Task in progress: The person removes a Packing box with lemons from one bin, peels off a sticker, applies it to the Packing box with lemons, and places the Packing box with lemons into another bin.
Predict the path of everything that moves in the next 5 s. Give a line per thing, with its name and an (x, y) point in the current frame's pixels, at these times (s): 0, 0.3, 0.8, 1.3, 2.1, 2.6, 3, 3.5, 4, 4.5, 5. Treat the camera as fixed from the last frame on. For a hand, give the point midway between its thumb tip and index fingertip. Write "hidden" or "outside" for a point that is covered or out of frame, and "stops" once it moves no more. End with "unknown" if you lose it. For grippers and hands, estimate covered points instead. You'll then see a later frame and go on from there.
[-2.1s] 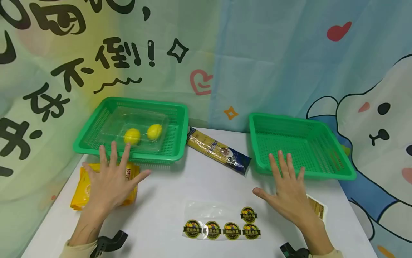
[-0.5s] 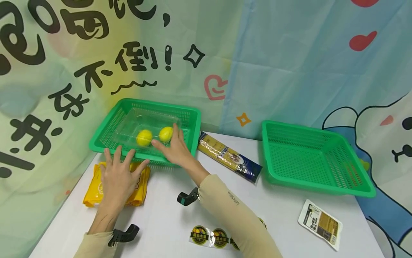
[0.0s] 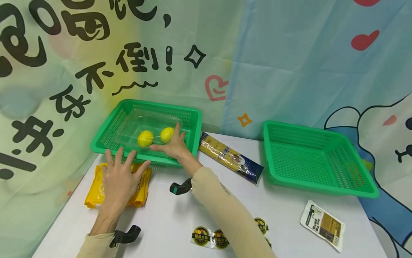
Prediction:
clear plastic box with two lemons: (149, 130) (150, 130) (148, 128) (146, 128) (145, 128) (146, 126) (147, 125) (149, 123) (155, 123) (163, 127) (182, 133)

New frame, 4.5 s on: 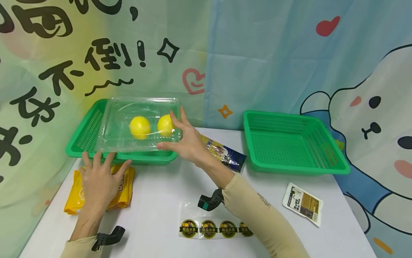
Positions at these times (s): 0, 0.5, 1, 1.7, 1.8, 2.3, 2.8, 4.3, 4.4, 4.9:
clear plastic box with two lemons: (139, 125) (158, 129) (179, 134) (202, 141) (205, 143) (213, 151) (214, 165) (217, 170) stops
right hand: (170, 127) (189, 133) (211, 140) (234, 152) (236, 153) (243, 162) (241, 175) (241, 176) (241, 177) (241, 180)

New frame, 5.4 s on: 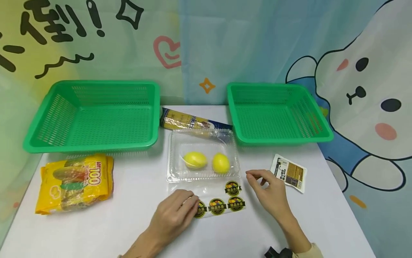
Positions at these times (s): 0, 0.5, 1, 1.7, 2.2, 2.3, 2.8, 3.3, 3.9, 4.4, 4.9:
round black and gold sticker: (233, 188) (233, 188) (232, 188) (232, 189) (230, 196) (226, 194) (211, 160) (203, 152) stops
left hand: (201, 194) (222, 193) (223, 193) (224, 192) (226, 193) (224, 191) (208, 163) (200, 147) (201, 149) (195, 158) (199, 166)
right hand: (251, 173) (244, 181) (240, 181) (239, 184) (245, 196) (241, 193) (222, 159) (213, 145) (212, 146) (249, 143) (282, 143)

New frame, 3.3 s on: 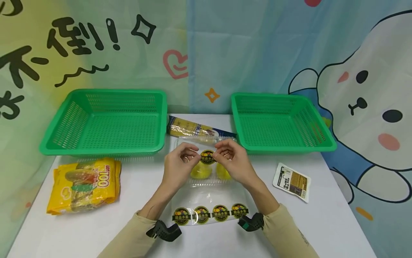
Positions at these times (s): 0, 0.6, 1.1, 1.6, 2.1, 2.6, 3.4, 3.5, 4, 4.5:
clear plastic box with two lemons: (206, 161) (206, 161) (206, 161) (210, 161) (211, 160) (210, 155) (216, 135) (222, 133) (239, 125) (261, 119)
round black and gold sticker: (207, 157) (207, 156) (207, 157) (208, 157) (210, 156) (209, 152) (216, 131) (221, 128) (239, 120) (261, 110)
left hand: (205, 152) (206, 155) (200, 163) (203, 171) (200, 172) (196, 170) (202, 151) (207, 147) (225, 138) (247, 128)
right hand: (218, 150) (216, 152) (252, 150) (285, 150) stops

